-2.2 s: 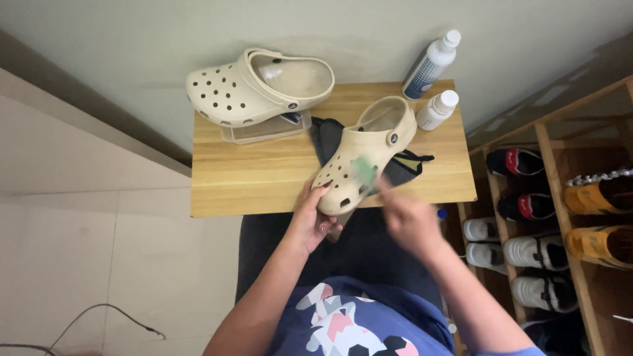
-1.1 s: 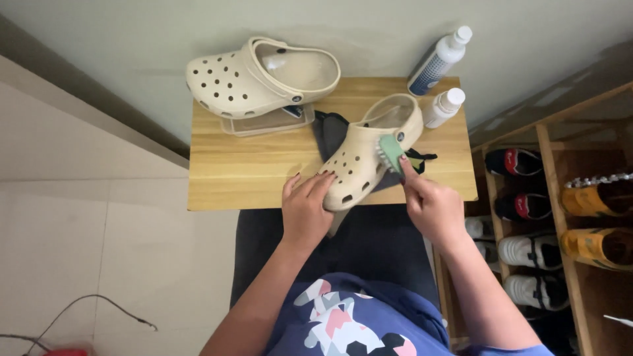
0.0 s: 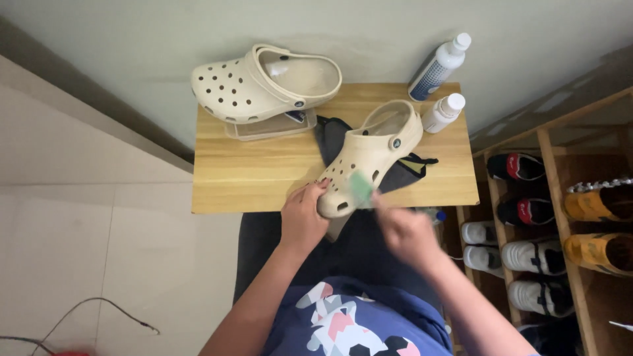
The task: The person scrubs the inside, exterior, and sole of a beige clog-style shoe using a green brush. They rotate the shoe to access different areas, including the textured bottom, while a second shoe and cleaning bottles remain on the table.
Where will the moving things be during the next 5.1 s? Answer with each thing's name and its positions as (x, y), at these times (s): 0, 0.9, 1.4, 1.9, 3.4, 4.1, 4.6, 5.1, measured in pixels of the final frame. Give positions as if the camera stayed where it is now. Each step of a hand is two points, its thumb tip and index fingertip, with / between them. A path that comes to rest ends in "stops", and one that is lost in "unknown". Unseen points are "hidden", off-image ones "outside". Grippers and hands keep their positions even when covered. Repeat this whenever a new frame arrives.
beige clog shoe: (368, 156) (364, 167) (364, 173) (363, 170) (367, 178) (365, 171) (365, 164) (367, 164)
green scrub brush: (365, 192) (362, 198) (416, 160) (403, 168) (374, 170) (406, 164) (385, 180) (427, 140)
left hand: (324, 198)/(326, 189) (330, 219)/(317, 203) (327, 224)/(317, 207) (326, 222)/(317, 205) (321, 225)/(323, 205) (322, 220)/(321, 195) (333, 211)/(338, 185) (334, 208)/(339, 187)
right hand: (381, 218)/(375, 218) (377, 222)/(369, 205) (423, 190)/(419, 168) (410, 197)/(406, 175) (387, 204)/(378, 180) (410, 196)/(407, 172) (395, 211)/(387, 189) (431, 164)/(427, 142)

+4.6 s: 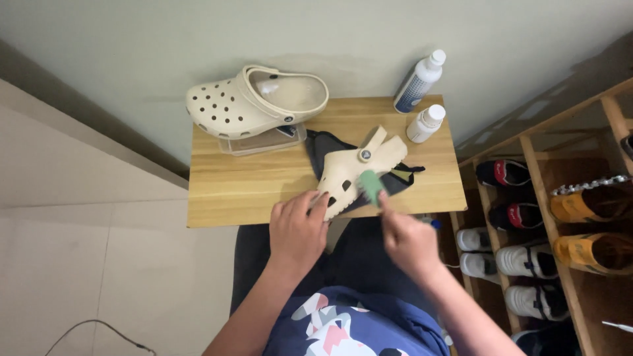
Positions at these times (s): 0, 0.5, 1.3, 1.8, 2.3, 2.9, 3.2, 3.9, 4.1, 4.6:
green scrub brush: (374, 189) (412, 150) (393, 167) (404, 157) (399, 158) (396, 162) (395, 162) (402, 155) (394, 162) (400, 157)
right hand: (385, 219)/(376, 197) (417, 172)/(413, 152) (405, 193)/(397, 173) (408, 182)/(403, 166) (407, 184)/(400, 172) (404, 189)/(397, 168) (400, 191)/(394, 174) (411, 183)/(407, 178) (403, 190)/(397, 182) (412, 184)/(405, 171)

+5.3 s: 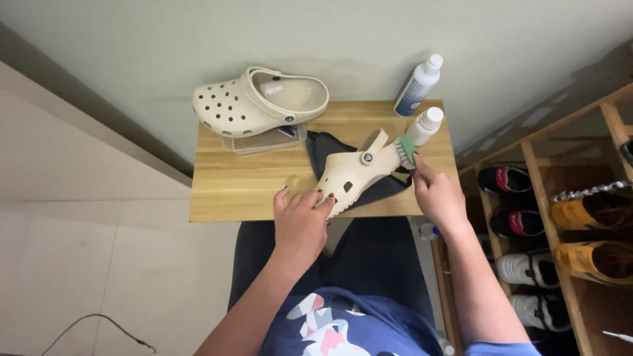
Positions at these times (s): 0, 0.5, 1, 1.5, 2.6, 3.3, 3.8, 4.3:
green scrub brush: (408, 153) (396, 160) (407, 155) (395, 162) (406, 155) (409, 155) (407, 154) (390, 160)
right hand: (413, 174)/(408, 158) (402, 187)/(396, 175) (412, 177)/(409, 161) (399, 194)/(396, 168) (412, 180)/(408, 163) (415, 176)/(410, 160) (410, 178)/(406, 162) (398, 186)/(390, 169)

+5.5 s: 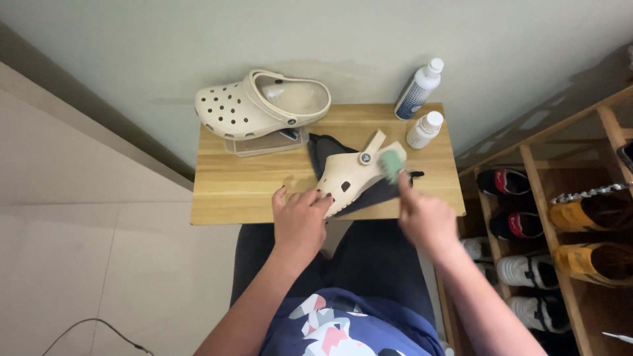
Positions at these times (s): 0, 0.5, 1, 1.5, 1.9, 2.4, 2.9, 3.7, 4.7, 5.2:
green scrub brush: (393, 168) (387, 172) (360, 193) (405, 165) (394, 173) (371, 185) (361, 197) (411, 168) (435, 186) (405, 185)
left hand: (323, 217)/(331, 201) (313, 218)/(320, 198) (315, 215)/(325, 195) (325, 219)/(340, 194) (329, 209)/(341, 194) (334, 210)/(341, 198) (334, 210)/(342, 201) (329, 214)/(343, 200) (347, 213)/(354, 201) (367, 201)/(377, 195)
right hand: (400, 199)/(395, 176) (400, 197)/(390, 180) (373, 216)/(365, 201) (410, 191)/(406, 170) (404, 203)/(395, 183) (388, 217)/(377, 193) (379, 227)/(366, 206) (415, 189)/(413, 173) (436, 207)/(440, 189) (407, 209)/(407, 196)

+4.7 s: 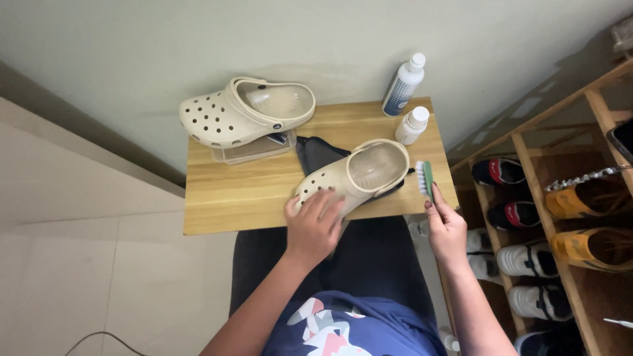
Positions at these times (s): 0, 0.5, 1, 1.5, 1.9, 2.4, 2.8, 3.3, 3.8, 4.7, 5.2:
beige clog shoe: (350, 180) (349, 186) (348, 186) (348, 185) (332, 179) (306, 161) (313, 158) (321, 159) (316, 163) (307, 164) (297, 166)
green scrub brush: (426, 181) (397, 181) (385, 191) (385, 191) (372, 204) (385, 196) (388, 195) (395, 197) (381, 193) (364, 186) (392, 173)
left hand: (339, 213)/(345, 201) (359, 200)/(368, 194) (359, 203)/(369, 192) (319, 217)/(303, 202) (300, 204)/(277, 184) (280, 165)/(255, 138) (297, 165)/(264, 131) (311, 170)/(275, 129) (308, 176)/(269, 140) (299, 172)/(258, 141) (287, 174)/(247, 144)
right hand: (428, 202)/(432, 183) (400, 206)/(399, 193) (392, 217)/(388, 197) (391, 215)/(390, 195) (382, 226)/(377, 206) (396, 220)/(392, 199) (396, 218)/(395, 198) (403, 219)/(402, 199) (393, 212)/(388, 197) (376, 213)/(368, 190) (403, 204)/(402, 182)

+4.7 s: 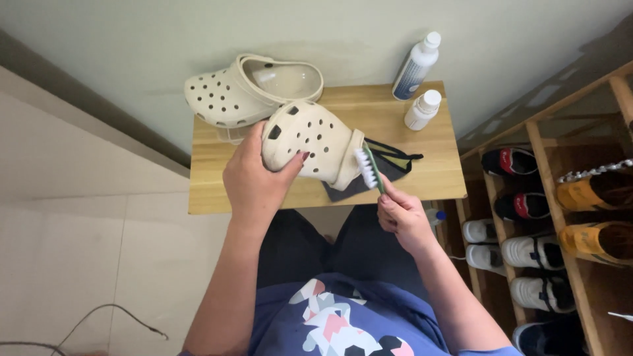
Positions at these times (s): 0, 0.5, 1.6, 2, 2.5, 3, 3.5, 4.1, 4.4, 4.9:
beige clog shoe: (314, 144) (303, 146) (323, 162) (318, 161) (314, 159) (314, 159) (281, 154) (278, 160) (279, 163) (315, 179)
green scrub brush: (371, 170) (400, 157) (429, 165) (430, 166) (426, 167) (382, 171) (368, 172) (357, 175) (365, 173) (386, 161)
left hand: (305, 153)/(263, 119) (292, 154)/(253, 122) (291, 174)/(267, 168) (281, 181)/(251, 171) (278, 185)/(246, 167) (292, 172)/(257, 154) (257, 170)/(221, 166) (260, 181)/(221, 180) (255, 188)/(232, 176) (291, 202)/(271, 185)
right hand: (383, 198)/(375, 174) (410, 189)/(410, 167) (435, 192)/(438, 171) (437, 195)/(438, 173) (432, 194)/(433, 173) (382, 189)/(377, 172) (382, 194)/(377, 176) (374, 197)/(365, 182) (380, 193)/(373, 175) (398, 180)/(395, 160)

